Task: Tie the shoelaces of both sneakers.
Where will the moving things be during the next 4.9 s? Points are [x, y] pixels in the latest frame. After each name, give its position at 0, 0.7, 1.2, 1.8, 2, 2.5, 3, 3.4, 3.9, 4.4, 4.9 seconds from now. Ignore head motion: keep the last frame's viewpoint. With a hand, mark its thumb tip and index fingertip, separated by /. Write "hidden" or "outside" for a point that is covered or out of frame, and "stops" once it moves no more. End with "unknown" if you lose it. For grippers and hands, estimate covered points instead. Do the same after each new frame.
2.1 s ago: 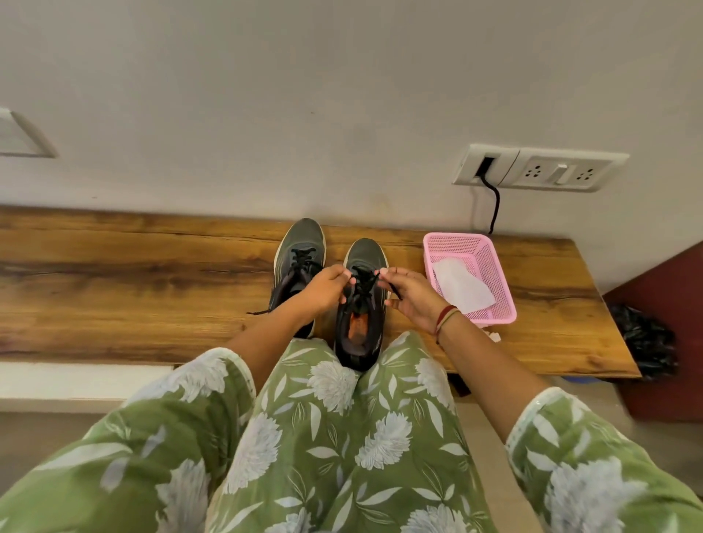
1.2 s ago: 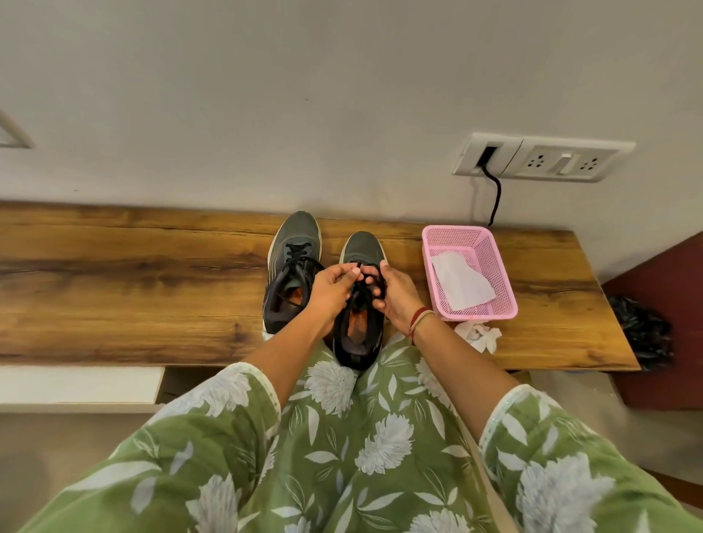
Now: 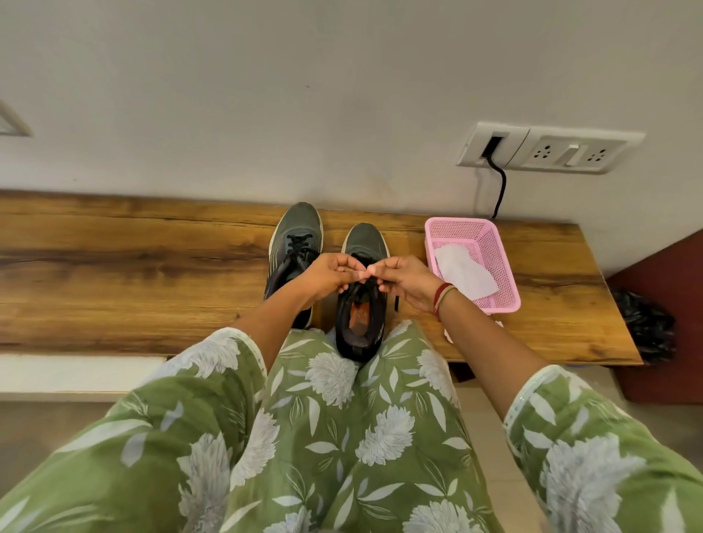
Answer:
grey sneaker with black laces: [361, 295] [361, 293] [362, 291] [363, 290] [363, 290] [365, 290] [360, 289] [380, 272] stops
grey sneaker with black laces: [293, 259] [293, 259] [293, 259] [293, 259] [293, 259] [293, 259] [294, 265] [298, 265] [306, 267] [305, 268] [299, 267]
left hand: [362, 275]/[364, 273] [356, 270]/[371, 267] [356, 263]/[358, 265] [325, 264]/[331, 258] [321, 269]/[330, 259] [339, 272]/[341, 271] [295, 289]/[275, 266] [289, 288]/[287, 258] [315, 270]/[308, 239] [316, 256]/[321, 253] [323, 235]/[310, 236]
right hand: [368, 270]/[364, 273] [371, 267]/[372, 257] [377, 266]/[375, 255] [400, 274]/[402, 267] [398, 275]/[399, 268] [405, 268]/[409, 261] [372, 300]/[365, 268] [399, 279]/[388, 250] [311, 258]/[315, 266] [320, 240]/[314, 247] [321, 197]/[310, 205]

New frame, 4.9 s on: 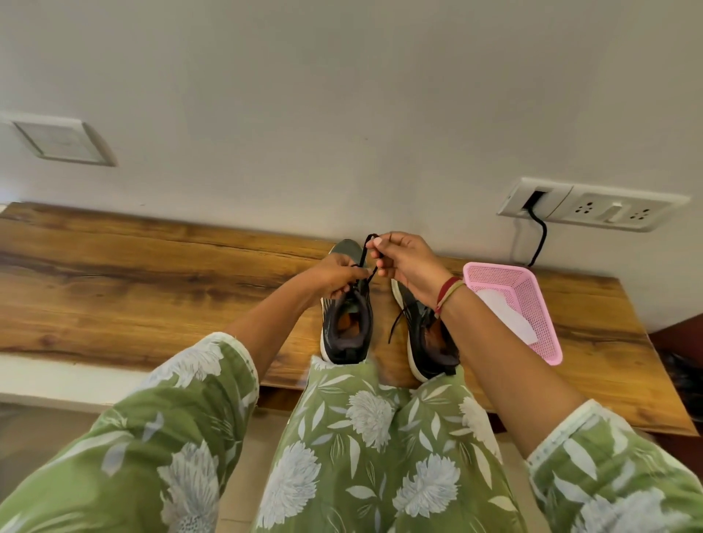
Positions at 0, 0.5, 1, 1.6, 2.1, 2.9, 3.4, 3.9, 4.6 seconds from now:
left hand: [371, 274]/[358, 274] [367, 248]/[355, 255] [371, 201]/[378, 232] [397, 171]/[379, 209] [394, 174]/[369, 204] [321, 169]/[338, 154] [391, 222]/[390, 232] [389, 179]/[401, 192] [381, 171]/[390, 190]
right hand: [375, 240]/[365, 246] [378, 256]/[373, 259] [387, 203]/[376, 202] [349, 308]/[329, 276] [343, 304]/[344, 303] [351, 191]/[355, 213] [371, 162]/[372, 190] [384, 145]/[372, 162] [370, 208]/[378, 185]

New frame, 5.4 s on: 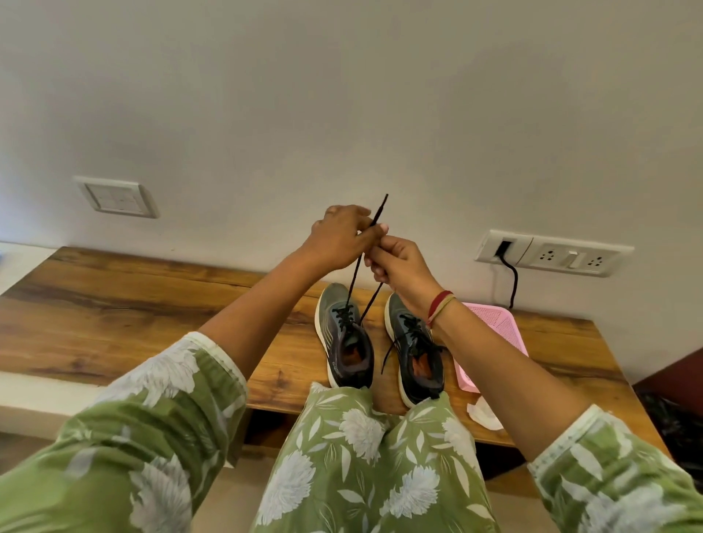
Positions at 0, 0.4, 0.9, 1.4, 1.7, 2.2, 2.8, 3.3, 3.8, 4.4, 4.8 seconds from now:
left hand: [385, 224]/[378, 234] [371, 216]/[374, 273] [366, 263]/[375, 232] [334, 240]/[337, 241] [298, 258]/[301, 260] [350, 276]/[337, 271] [301, 314]/[301, 313] [328, 334]/[328, 317] [327, 330]/[333, 329] [333, 308]/[339, 316] [336, 307]/[342, 314]
right hand: [369, 246]/[363, 254] [371, 240]/[370, 256] [376, 255]/[365, 251] [386, 242]/[387, 239] [399, 243]/[397, 245] [354, 285]/[357, 280] [412, 295]/[409, 295] [365, 327]/[363, 313] [372, 327]/[370, 327] [358, 314]/[358, 317] [358, 302]/[355, 307]

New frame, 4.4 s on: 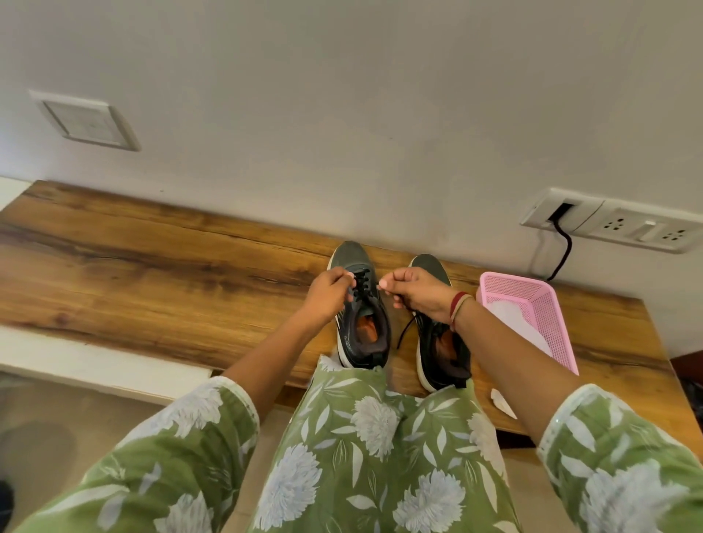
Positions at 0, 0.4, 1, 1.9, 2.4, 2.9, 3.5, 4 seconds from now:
left hand: [348, 276]/[355, 286] [351, 276]/[359, 285] [360, 284]/[366, 275] [370, 290]/[378, 277] [377, 291]/[368, 284] [364, 296]/[366, 284] [358, 285]/[359, 281] [357, 295]/[366, 287]
right hand: [378, 285]/[378, 290] [379, 271]/[375, 277] [372, 276]/[370, 269] [373, 284]/[371, 275] [373, 277]/[366, 278] [375, 288]/[369, 280] [368, 292]/[373, 291] [369, 287]/[367, 281]

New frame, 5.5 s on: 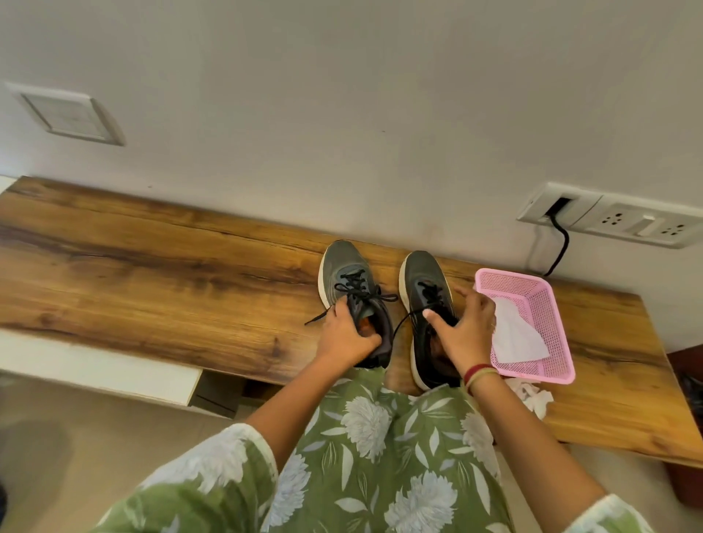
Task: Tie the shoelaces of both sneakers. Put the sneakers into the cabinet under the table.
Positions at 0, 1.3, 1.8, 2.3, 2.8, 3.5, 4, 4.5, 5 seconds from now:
grey sneaker with black laces: [429, 319] [417, 345] [414, 368] [409, 322] [407, 307] [407, 418] [382, 524] [302, 471] [315, 406]
grey sneaker with black laces: [355, 302] [360, 327] [356, 369] [355, 316] [354, 303] [288, 427] outside [245, 474] [271, 408]
left hand: [379, 336]/[344, 295] [348, 340]/[333, 312] [364, 383]/[345, 347] [351, 329]/[315, 317] [339, 320]/[333, 321] [275, 418]/[263, 427] outside [243, 482]/[228, 476] [257, 422]/[250, 420]
right hand: [427, 311]/[454, 288] [417, 332]/[430, 308] [443, 359]/[458, 332] [423, 344]/[444, 322] [417, 324]/[428, 320] [425, 436]/[421, 423] outside [316, 486]/[312, 484] [314, 422]/[330, 417]

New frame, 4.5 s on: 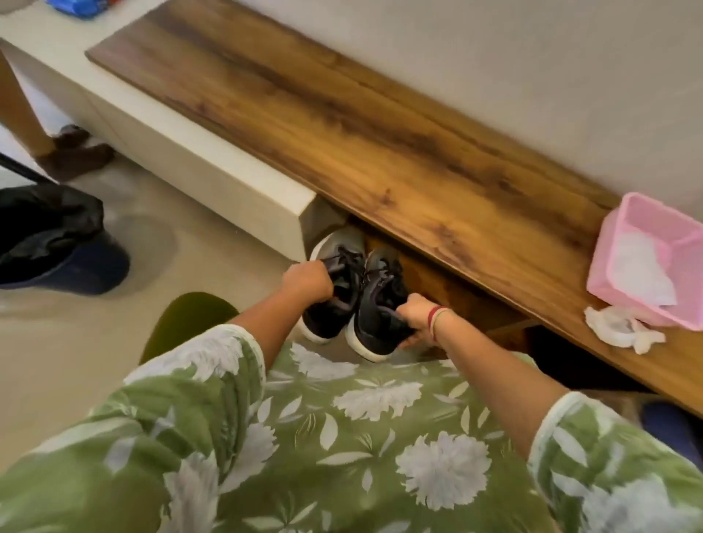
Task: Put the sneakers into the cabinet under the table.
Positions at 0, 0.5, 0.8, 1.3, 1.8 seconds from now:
grey sneaker with black laces: [379, 307] [385, 284] [389, 279] [389, 260] [390, 258]
grey sneaker with black laces: [334, 286] [350, 266] [350, 262] [355, 252] [358, 248]
left hand: [332, 289]/[319, 283] [336, 271]/[329, 269] [334, 267]/[323, 264] [348, 255]/[336, 256] [349, 257]/[343, 265]
right hand: [391, 318]/[388, 316] [384, 293]/[397, 296] [394, 296]/[406, 291] [380, 277]/[403, 279] [383, 276]/[387, 280]

